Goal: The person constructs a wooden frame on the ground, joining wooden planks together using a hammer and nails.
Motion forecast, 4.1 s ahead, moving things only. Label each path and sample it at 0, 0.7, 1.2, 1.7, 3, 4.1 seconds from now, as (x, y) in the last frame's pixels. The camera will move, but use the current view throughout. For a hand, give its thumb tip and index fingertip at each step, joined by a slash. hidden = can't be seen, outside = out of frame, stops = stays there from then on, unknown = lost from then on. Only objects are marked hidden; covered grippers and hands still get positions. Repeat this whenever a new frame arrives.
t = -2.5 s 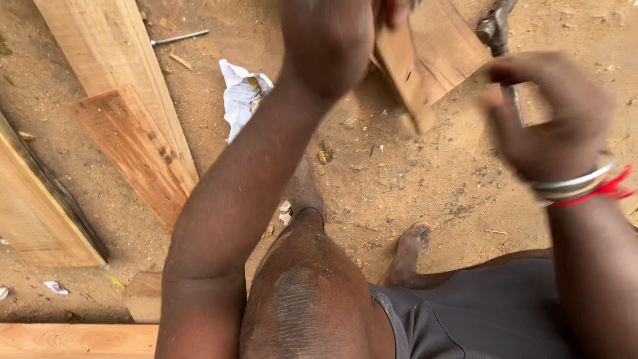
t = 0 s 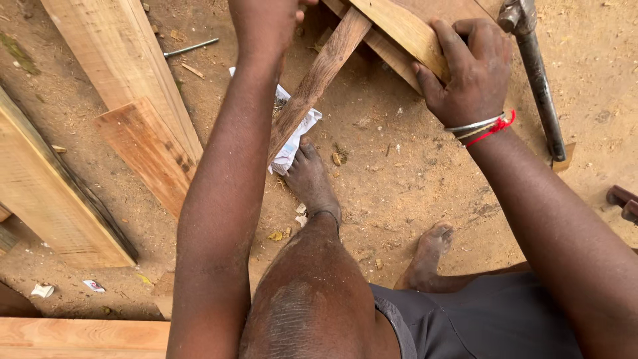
light yellowish wooden slat: (399, 25) (360, 6) (425, 17) (425, 17) outside (404, 19)
left hand: outside outside (280, 147)/(284, 147) (284, 105)/(284, 94) (280, 135)/(269, 145) (350, 41)/(349, 32)
right hand: (424, 69)/(441, 29) (453, 68)/(483, 23) (518, 117)/(561, 73) (520, 123)/(563, 72) (400, 28)/outside (472, 39)/(474, 23)

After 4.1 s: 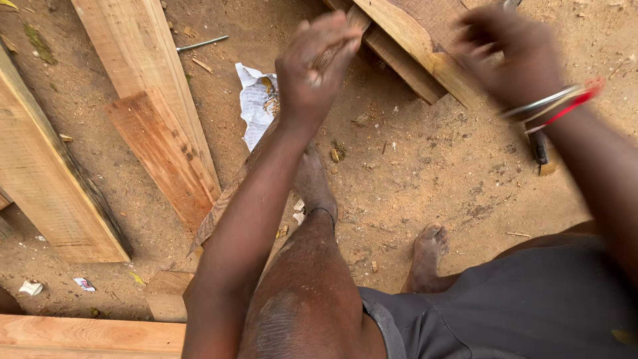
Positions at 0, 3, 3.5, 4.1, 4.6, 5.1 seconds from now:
claw hammer with dark metal handle: (535, 135) (431, 60) (429, 52) (429, 56) (432, 45) (424, 54)
right hand: (462, 48)/(464, 34) (436, 104)/(451, 80) (443, 99)/(457, 64) (446, 100)/(455, 64) (445, 99)/(462, 64) (433, 98)/(443, 70)

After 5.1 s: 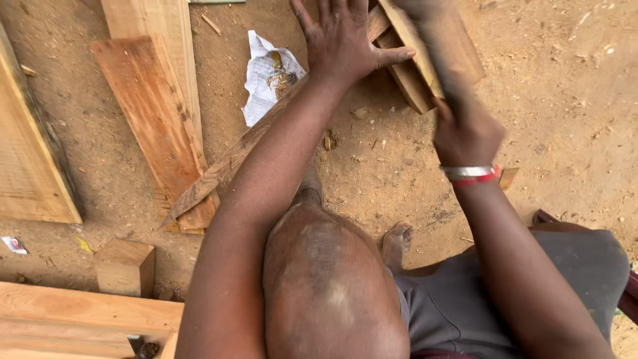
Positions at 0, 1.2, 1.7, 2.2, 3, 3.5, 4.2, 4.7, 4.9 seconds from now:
claw hammer with dark metal handle: (443, 58) (543, 79) (543, 79) (543, 79) (548, 74) (551, 79) (528, 60) (531, 50) (461, 59)
long dark-grained pointed wooden slat: (284, 105) (336, 72) (282, 102) stops
left hand: (409, 59)/outside (326, 103)/(309, 66) (284, 92)/(281, 71) (278, 77)/(277, 71) (408, 7)/(407, 4) (408, 4)/outside (403, 14)/(399, 6) unknown
right hand: (441, 100)/(457, 75) (427, 132)/(477, 60) unknown

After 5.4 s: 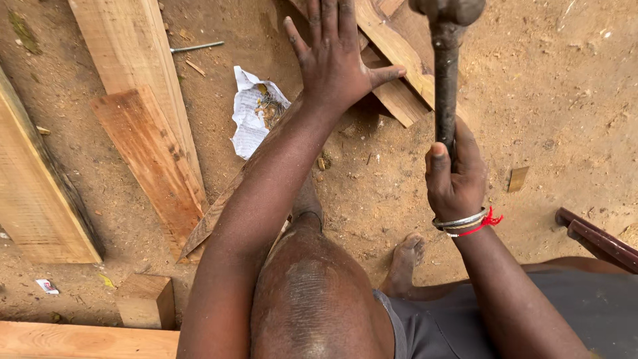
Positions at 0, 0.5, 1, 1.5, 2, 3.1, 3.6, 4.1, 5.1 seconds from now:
claw hammer with dark metal handle: (446, 82) (486, 86) (489, 116) (396, 85) (420, 78) (566, 108) (542, 110) (542, 114) (570, 111)
small metal nail: hidden hidden hidden hidden hidden hidden (263, 120) (299, 92) (391, 19)
left hand: (404, 76)/outside (406, 76)/outside (397, 73)/outside (399, 76)/outside (405, 85)/outside (269, 111)/(265, 101) (274, 116)/(275, 107) (257, 226)/(252, 236) (392, 22)/(389, 13)
right hand: (436, 149)/(450, 120) (458, 147)/(462, 119) (448, 147)/(460, 113) (417, 127)/(428, 107) (451, 136)/(461, 108) (538, 141)/(553, 130) (535, 143)/(546, 135) (530, 143)/(539, 139) (542, 150)/(547, 144)

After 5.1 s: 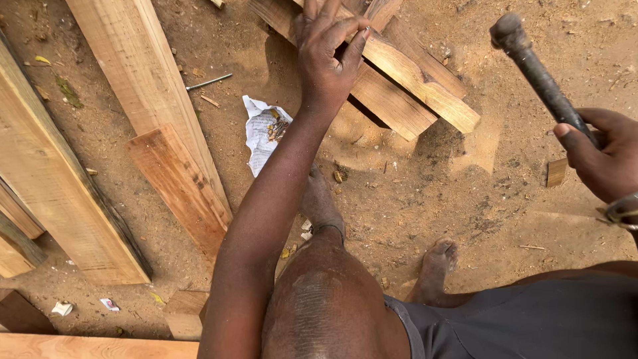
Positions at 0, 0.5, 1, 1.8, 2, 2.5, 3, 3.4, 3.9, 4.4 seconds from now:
claw hammer with dark metal handle: (545, 88) (452, 97) (413, 80) (403, 75) (536, 69) (532, 105) (411, 75) (525, 76) (487, 95) (501, 88)
small metal nail: (366, 30) (354, 41) (354, 41) hidden hidden hidden hidden hidden hidden hidden
left hand: (367, 32)/(362, 24) (354, 44)/(350, 39) (353, 42)/(346, 36) (332, 42)/(312, 6) (326, 47)/(313, 12) (311, 51)/(296, 16) (316, 47)/(299, 8) (245, 103)/(246, 101) (270, 139)/(266, 134) (247, 137)/(246, 128)
right hand: (558, 129)/(566, 122) (468, 167)/(467, 149) (428, 128)/(433, 130) (426, 124)/(436, 118) (466, 142)/(469, 129) (471, 137)/(467, 131) (428, 119)/(442, 117) (531, 124)/(526, 135) (506, 134)/(520, 143) (516, 128)/(532, 140)

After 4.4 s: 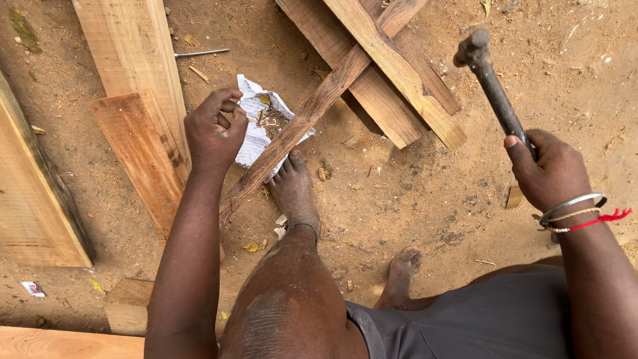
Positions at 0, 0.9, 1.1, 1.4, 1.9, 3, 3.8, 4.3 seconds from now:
claw hammer with dark metal handle: (498, 102) (446, 92) (473, 96) (474, 91) (487, 88) (484, 91) (472, 98) (464, 109)
long dark-grained pointed wooden slat: (324, 98) (324, 98) (324, 98) (324, 98) (327, 87) hidden hidden (201, 238)
left hand: (240, 109)/(241, 98) (284, 90)/(287, 85) (321, 86)/(324, 78) (334, 62)/(337, 54) (330, 40)/(317, 33) (370, 51)/(371, 42) (372, 50)/(364, 48) unknown
right hand: (507, 140)/(517, 154) (457, 142)/(462, 144) (474, 139)/(476, 144) (477, 137)/(476, 143) (484, 132)/(481, 141) (484, 130)/(480, 139) (471, 144)/(475, 155) (446, 149)/(453, 158)

